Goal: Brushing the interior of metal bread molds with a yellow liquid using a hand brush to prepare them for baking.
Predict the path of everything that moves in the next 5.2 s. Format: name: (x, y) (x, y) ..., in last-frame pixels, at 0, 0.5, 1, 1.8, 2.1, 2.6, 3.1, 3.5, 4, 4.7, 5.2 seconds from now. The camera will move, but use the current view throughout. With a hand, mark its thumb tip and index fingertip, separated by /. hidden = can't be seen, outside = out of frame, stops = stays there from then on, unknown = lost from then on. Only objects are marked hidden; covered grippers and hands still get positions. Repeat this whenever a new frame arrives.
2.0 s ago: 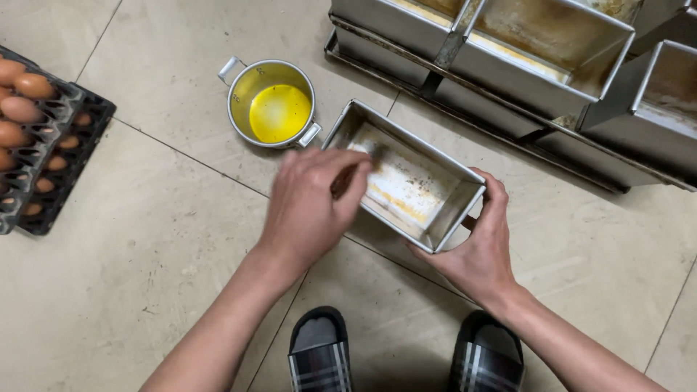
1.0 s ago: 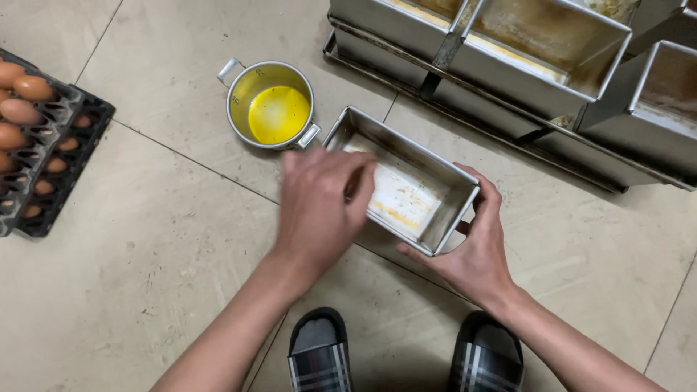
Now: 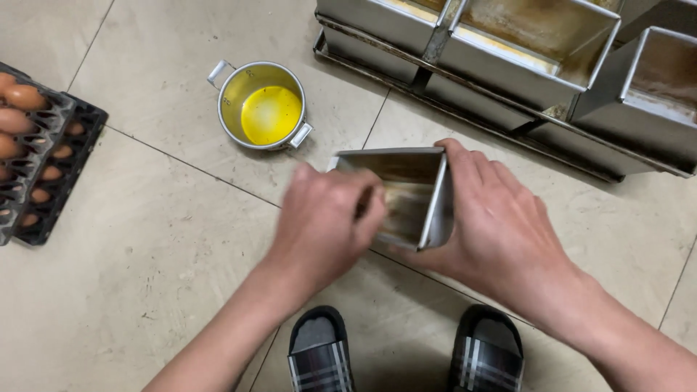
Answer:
wooden-handled pastry brush: (365, 201) (352, 178) (364, 198) (450, 156) (527, 162) (579, 228) (490, 156) (514, 217) (487, 179) (258, 98) (195, 62)
rectangular metal bread mold: (394, 198) (395, 194) (386, 198) (402, 92) (504, 34) (500, 42) (474, 56) (466, 80) (457, 78) (421, 148) (414, 149)
left hand: (373, 186)/(374, 196) (361, 175)/(358, 195) (370, 204)/(361, 206) (454, 168)/(459, 133) (537, 203)/(554, 169) (568, 272)/(602, 236) (508, 191)/(561, 173) (503, 253)/(511, 243) (489, 214)/(498, 203) (264, 90)/(260, 98) (192, 43)/(205, 53)
right hand: (394, 259)/(437, 144) (408, 263)/(439, 139) (407, 254)/(425, 145) (431, 183)/(512, 122) (567, 132)/(614, 116) (624, 113)/(618, 81) (614, 137)/(593, 102) (521, 135)/(589, 128) (543, 129)/(580, 126) (437, 208)/(495, 135) (427, 203)/(489, 130)

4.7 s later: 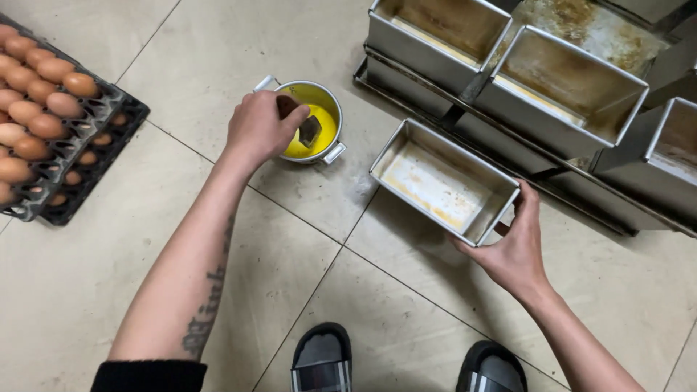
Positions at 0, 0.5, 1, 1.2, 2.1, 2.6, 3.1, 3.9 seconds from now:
wooden-handled pastry brush: (296, 117) (258, 80) (375, 192) (435, 229) (445, 235) (438, 235) (431, 244) (394, 217)
rectangular metal bread mold: (444, 182) (438, 182) (442, 184) (405, 189) (408, 188) (427, 179) (429, 176) (446, 170)
left hand: (303, 110)/(298, 117) (259, 65)/(267, 73) (389, 205)/(405, 186) (436, 247)/(433, 249) (432, 270)/(436, 268) (446, 250)/(440, 253) (424, 263)/(421, 269) (373, 230)/(390, 240)
right hand: (454, 241)/(518, 179) (446, 235)/(512, 174) (456, 233)/(500, 160) (439, 244)/(471, 185) (443, 254)/(484, 187) (444, 247)/(500, 180) (451, 245)/(499, 176) (463, 234)/(519, 170)

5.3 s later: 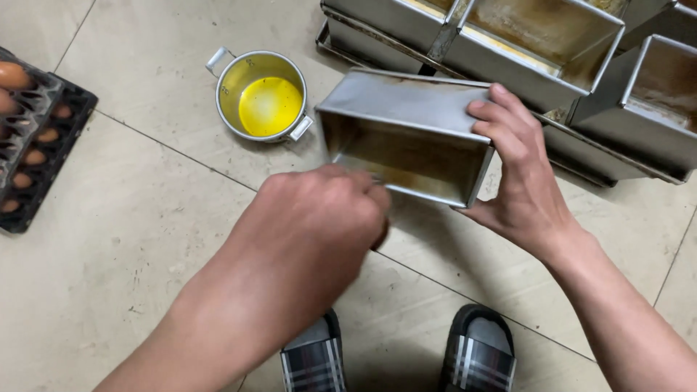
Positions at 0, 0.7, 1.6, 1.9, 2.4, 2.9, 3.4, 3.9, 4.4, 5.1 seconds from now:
wooden-handled pastry brush: (377, 201) (384, 207) (212, 57) (247, 111) (392, 217) (382, 198) (389, 187) (415, 252) (425, 266) (401, 223)
rectangular metal bread mold: (405, 138) (421, 141) (387, 202) (383, 202) (383, 258) (402, 263) (396, 273) (412, 278) (426, 269) (441, 257)
left hand: (355, 208)/(358, 225) (365, 241)/(394, 216) (218, 42)/(226, 47) (255, 101)/(260, 97) (412, 218)/(410, 225) (415, 210)/(407, 225) (420, 192)/(412, 205) (431, 228)/(412, 242) (447, 253)/(424, 265) (428, 219)/(416, 240)
right hand: (430, 200)/(476, 130) (443, 199)/(486, 110) (421, 227)/(440, 161) (421, 224)/(434, 162) (428, 265)/(409, 185) (453, 262)/(421, 193) (457, 276)/(426, 198) (472, 279)/(431, 197) (484, 273)/(445, 189) (504, 266)/(462, 180)

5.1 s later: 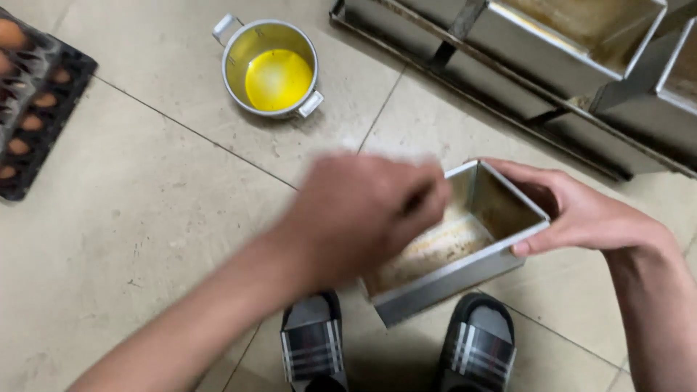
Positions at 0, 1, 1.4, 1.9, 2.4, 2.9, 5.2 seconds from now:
wooden-handled pastry brush: (417, 199) (443, 272) (409, 209) (446, 270) (446, 201) (232, 80) (230, 67)
rectangular metal bread mold: (449, 240) (476, 244) (467, 242) (470, 251) (438, 269) outside outside
left hand: (448, 196)/(432, 218) (437, 261)/(423, 268) (424, 218)/(391, 239) (448, 258)/(421, 258) (482, 199)/(458, 213) (190, 23)/(230, 51) (230, 50)/(236, 52)
right hand: (514, 251)/(475, 163) (540, 252)/(496, 167) (533, 251)/(493, 165) (529, 261)/(485, 169) (498, 262)/(451, 183) outside unknown

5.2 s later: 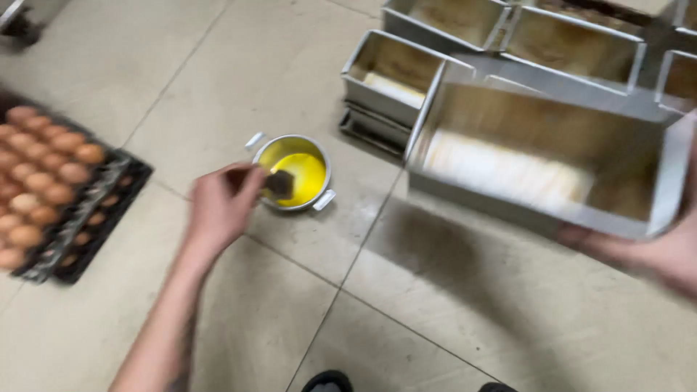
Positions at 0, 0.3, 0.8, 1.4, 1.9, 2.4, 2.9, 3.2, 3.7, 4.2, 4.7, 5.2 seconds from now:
wooden-handled pastry brush: (259, 182) (296, 171) (243, 150) (383, 273) (389, 272) (395, 284) (410, 299) (399, 287) (408, 302) (369, 241) (365, 259) (401, 302)
rectangular metal bread mold: hidden (423, 277) (416, 261) (403, 259) (393, 263) (396, 259) (404, 251) (402, 254) (398, 263) (408, 252) stops
left hand: (261, 171)/(265, 170) (304, 161)/(299, 170) (247, 146)/(257, 144) (379, 257)/(391, 251) (411, 270)/(417, 261) (410, 272)/(412, 276) (423, 283)/(421, 292) (418, 279)/(418, 286) (418, 282)/(421, 295) (385, 268)/(392, 277) (390, 271)/(393, 271) (418, 289)/(425, 280)

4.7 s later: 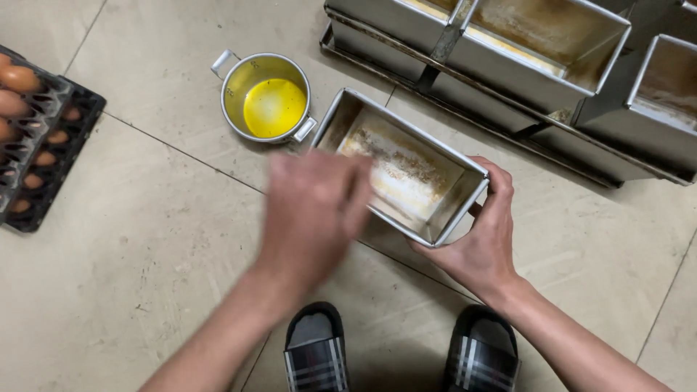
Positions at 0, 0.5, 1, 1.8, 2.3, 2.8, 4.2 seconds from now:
wooden-handled pastry brush: (354, 174) (395, 216) (394, 175) (349, 170) (403, 212) (365, 158) (370, 179)
rectangular metal bread mold: (399, 168) (398, 165) (396, 164) (404, 168) (404, 160) (400, 163) (428, 180)
left hand: (382, 184)/(385, 186) (413, 200)/(419, 192) (378, 195)/(394, 199) (375, 170)/(380, 180) (419, 196)/(424, 198) (384, 169)/(390, 167) (385, 168)/(380, 181)
right hand: (412, 234)/(483, 161) (409, 228)/(484, 162) (405, 231)/(482, 164) (417, 231)/(485, 162) (412, 226)/(490, 159) (405, 229)/(481, 153) (431, 252)/(472, 139)

